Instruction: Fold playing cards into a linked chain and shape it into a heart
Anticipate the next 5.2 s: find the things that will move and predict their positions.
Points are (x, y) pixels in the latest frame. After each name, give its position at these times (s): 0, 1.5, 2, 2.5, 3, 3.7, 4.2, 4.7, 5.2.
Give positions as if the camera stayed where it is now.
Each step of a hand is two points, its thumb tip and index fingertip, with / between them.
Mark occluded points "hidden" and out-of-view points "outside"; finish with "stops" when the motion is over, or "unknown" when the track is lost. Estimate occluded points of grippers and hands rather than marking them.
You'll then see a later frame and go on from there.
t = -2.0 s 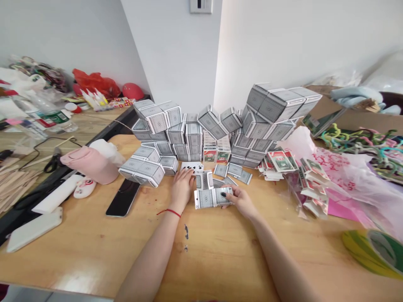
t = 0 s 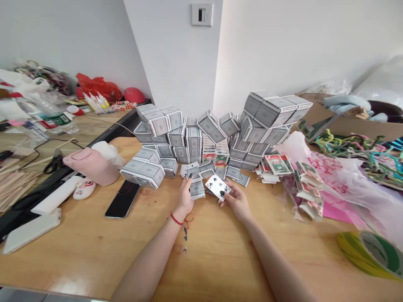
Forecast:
linked folded playing card assembly: (198, 179) (206, 178) (207, 178) (208, 181) (211, 184) (217, 186) (211, 181) (212, 182) (215, 184)
flat spades playing card: (217, 187) (217, 194) (219, 195) (217, 195) (217, 198) (219, 198) (216, 196) (213, 194) hidden
left hand: (193, 179)/(196, 176) (203, 184)/(198, 173) (206, 185)/(201, 175) (205, 187)/(201, 176) (209, 189)/(205, 178) (214, 192)/(210, 181) (209, 188)/(204, 178) (215, 192)/(207, 181) (215, 193)/(212, 184)
right hand: (224, 194)/(224, 185) (223, 196)/(220, 189) (223, 194)/(222, 192) (221, 193)/(221, 196) (220, 194)/(217, 195) (219, 195)/(219, 200) unknown

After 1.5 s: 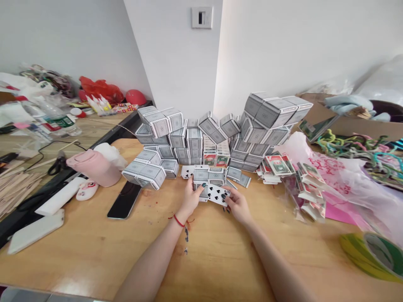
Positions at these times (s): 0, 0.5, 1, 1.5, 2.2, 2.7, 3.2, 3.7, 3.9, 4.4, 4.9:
linked folded playing card assembly: (207, 179) (208, 179) (209, 182) (212, 185) (218, 186) (212, 181) (213, 182) stops
left hand: (204, 185)/(199, 174) (206, 186)/(202, 175) (206, 188)/(202, 177) (210, 190)/(205, 179) (215, 193)/(211, 181) (210, 189)/(204, 179) (216, 193)/(207, 182) (216, 194)/(213, 185) (218, 197)/(213, 185) (216, 191)/(215, 186) (214, 189)/(213, 186)
right hand: (224, 197)/(221, 189) (224, 194)/(223, 193) (222, 193)/(222, 196) (221, 195)/(217, 195) (220, 196)/(220, 200) unknown

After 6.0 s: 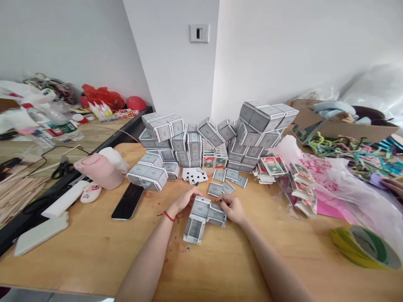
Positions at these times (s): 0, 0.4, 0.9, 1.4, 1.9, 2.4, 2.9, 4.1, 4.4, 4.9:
flat spades playing card: (196, 176) (196, 175) (195, 176) (205, 182) (207, 182) (207, 184) (206, 190) stops
folded grey-backed playing card: (215, 190) (215, 189) (222, 186) (225, 184) (225, 186) (223, 190) (220, 193) (215, 196) stops
left hand: (197, 188)/(202, 200) (197, 184)/(197, 173) (195, 185)/(194, 174) (204, 192)/(205, 183) (205, 193)/(207, 184) (204, 193)/(204, 180) (205, 191)/(204, 188) (206, 189)/(208, 189) stops
right hand: (223, 203)/(217, 203) (220, 193)/(222, 180) (225, 186)/(227, 184) (228, 188)/(230, 181) (228, 190)/(228, 186) (224, 193)/(224, 184) (221, 191)/(221, 186) (218, 190)/(218, 195) stops

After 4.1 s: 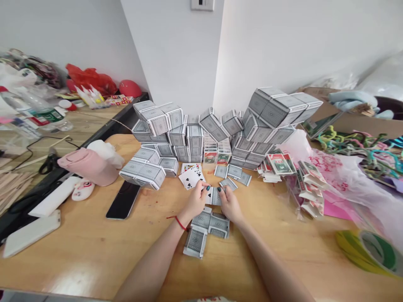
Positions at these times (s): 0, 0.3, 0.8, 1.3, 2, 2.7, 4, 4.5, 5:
flat spades playing card: (209, 195) (210, 196) (209, 196) (206, 188) (209, 192) (209, 186) stops
folded grey-backed playing card: (217, 196) (216, 196) (215, 195) (216, 187) (210, 196) (214, 185) stops
left hand: (207, 189)/(209, 188) (208, 189)/(211, 186) (208, 190)/(212, 187) (204, 187)/(202, 180) (213, 201)/(214, 193) (206, 189)/(202, 181) (208, 189)/(205, 180) (206, 188)/(202, 179) (206, 188)/(202, 179)
right hand: (220, 190)/(219, 194) (220, 190)/(219, 193) (219, 190)/(220, 194) (235, 186)/(232, 187) (215, 207)/(209, 189) (228, 190)/(231, 180) (232, 189)/(232, 188) stops

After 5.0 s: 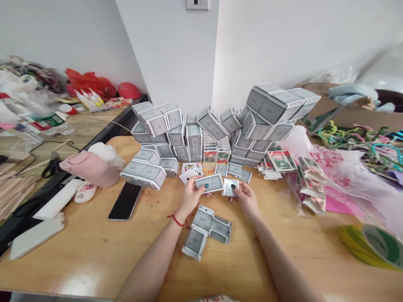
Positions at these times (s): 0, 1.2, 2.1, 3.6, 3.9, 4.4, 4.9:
flat spades playing card: (207, 184) (212, 188) (210, 192) (212, 191) (209, 188) stops
folded grey-backed playing card: (213, 183) (217, 188) (214, 193) (215, 191) (214, 188) stops
folded grey-backed playing card: (230, 187) (234, 189) (227, 194) (232, 192) (241, 187) (232, 187) (231, 188)
left hand: (207, 186)/(203, 178) (210, 190)/(209, 182) (209, 192)/(210, 185) (207, 189)/(210, 184) (203, 186)/(205, 180) stops
right hand: (235, 187)/(233, 185) (232, 188)/(234, 184) (225, 193)/(221, 184) (232, 190)/(234, 184) (243, 186)/(247, 183) (233, 188)/(236, 180) (231, 188)/(236, 181)

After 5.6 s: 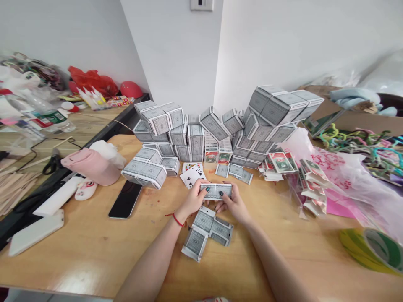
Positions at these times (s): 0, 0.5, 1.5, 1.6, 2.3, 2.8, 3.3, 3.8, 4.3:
flat spades playing card: (212, 192) (212, 190) (197, 178) (197, 178) (198, 180) (198, 183) (200, 186) stops
folded grey-backed playing card: (211, 192) (209, 190) (193, 180) (193, 179) (193, 181) (193, 182) (195, 185) stops
folded grey-backed playing card: (224, 192) (222, 190) (206, 174) (206, 174) (207, 178) (207, 183) (208, 188) stops
folded grey-backed playing card: (222, 169) (222, 169) (222, 169) (222, 169) (223, 180) (223, 187) (225, 191) stops
left hand: (209, 190)/(210, 184) (211, 197)/(210, 184) (196, 182)/(191, 173) (196, 181)/(190, 173) (196, 181)/(189, 172) (197, 183)/(190, 172) (199, 185)/(193, 175) (202, 187)/(196, 177) (201, 186)/(195, 178)
right hand: (223, 193)/(224, 185) (224, 193)/(226, 179) (205, 182)/(208, 188) (209, 181)/(209, 186) (228, 185)/(230, 176) (227, 187)/(224, 180) (229, 190)/(224, 184) stops

